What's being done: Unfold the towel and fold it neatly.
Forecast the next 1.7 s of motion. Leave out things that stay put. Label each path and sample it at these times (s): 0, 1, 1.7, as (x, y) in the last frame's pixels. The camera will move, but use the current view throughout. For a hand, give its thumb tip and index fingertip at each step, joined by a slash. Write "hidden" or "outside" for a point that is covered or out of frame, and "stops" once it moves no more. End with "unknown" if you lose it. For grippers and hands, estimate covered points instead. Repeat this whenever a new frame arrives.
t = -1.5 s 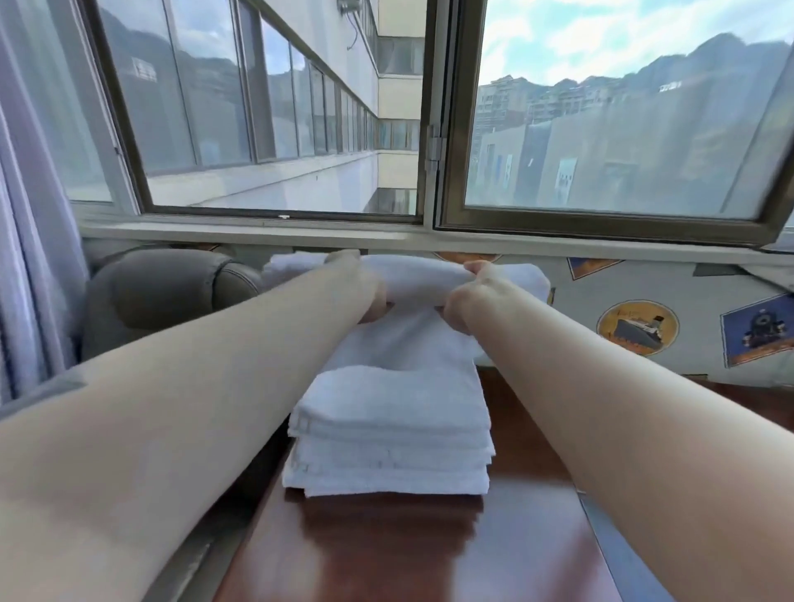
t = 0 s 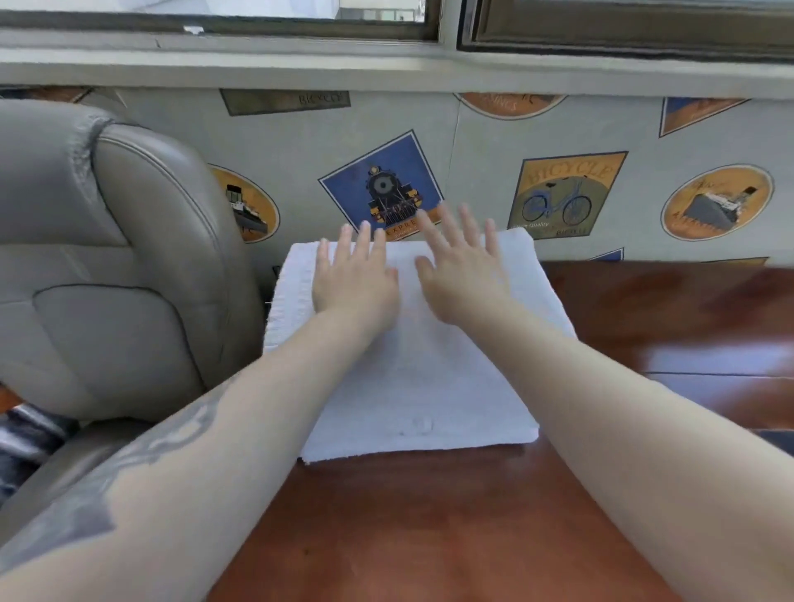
left hand: (378, 266)/(366, 231) (377, 301)/(356, 264) (361, 417)/(353, 347)
right hand: (427, 258)/(432, 220) (441, 303)/(449, 268) (533, 422)/(532, 361)

